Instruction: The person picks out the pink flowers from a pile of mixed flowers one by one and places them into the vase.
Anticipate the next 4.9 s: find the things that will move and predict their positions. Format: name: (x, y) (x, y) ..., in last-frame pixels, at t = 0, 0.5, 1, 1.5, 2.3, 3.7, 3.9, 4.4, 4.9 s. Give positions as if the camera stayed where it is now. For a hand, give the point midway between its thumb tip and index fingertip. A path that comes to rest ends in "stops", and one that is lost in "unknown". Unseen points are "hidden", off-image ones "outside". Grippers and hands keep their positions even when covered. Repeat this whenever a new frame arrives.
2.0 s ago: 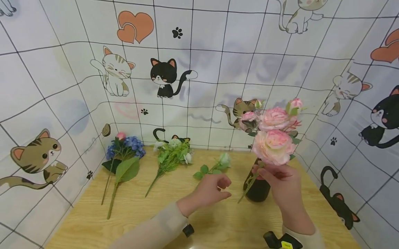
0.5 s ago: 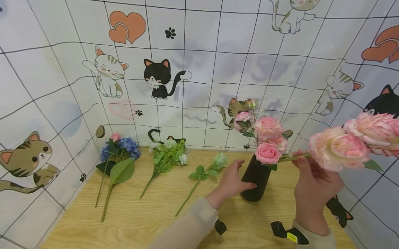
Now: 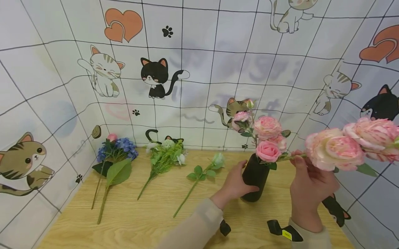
pale pink peony stem with several blooms: (337, 147) (327, 144) (302, 138) (288, 137) (273, 140) (274, 146) stops
right hand: (305, 150) (299, 149) (285, 151) (278, 152) (270, 159) (271, 166) (272, 168) (271, 173) (265, 171)

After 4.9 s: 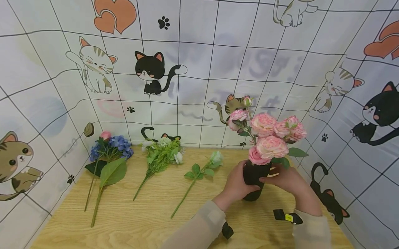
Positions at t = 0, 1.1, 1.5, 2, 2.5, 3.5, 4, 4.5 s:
left hand: (257, 174) (257, 173) (257, 174) (256, 175) (242, 182) (202, 182) (178, 178) (155, 170)
right hand: (265, 170) (262, 163) stops

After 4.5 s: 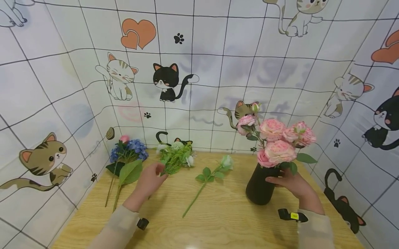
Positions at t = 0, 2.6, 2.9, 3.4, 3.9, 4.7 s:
single pink rose with thin stem: (117, 161) (117, 161) (116, 162) (116, 160) (124, 151) (137, 136)

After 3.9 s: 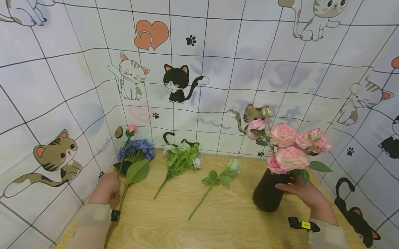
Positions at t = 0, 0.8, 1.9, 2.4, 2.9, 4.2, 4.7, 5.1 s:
single pink rose with thin stem: (132, 150) (145, 136) (181, 138) (185, 140) (189, 145) (210, 159) (215, 165) (222, 171)
right hand: (283, 173) (288, 173) (336, 158) (338, 163) (315, 167) (242, 173) (225, 182) (220, 186)

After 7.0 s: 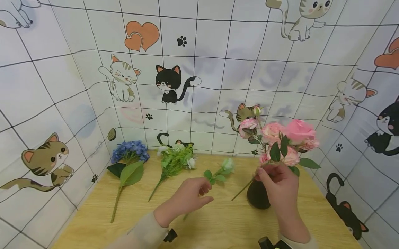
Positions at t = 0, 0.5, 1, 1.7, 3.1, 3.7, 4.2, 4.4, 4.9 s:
single pink rose with thin stem: (272, 159) (304, 156) (333, 156) (366, 164) (353, 157) (319, 152) (312, 154) (309, 155) (301, 150)
left hand: (215, 196) (243, 190) (252, 176) (266, 176) (267, 180) stops
right hand: (262, 169) (289, 159) (314, 160) (338, 158) (328, 156) (304, 153) (300, 157) (297, 157) (291, 156)

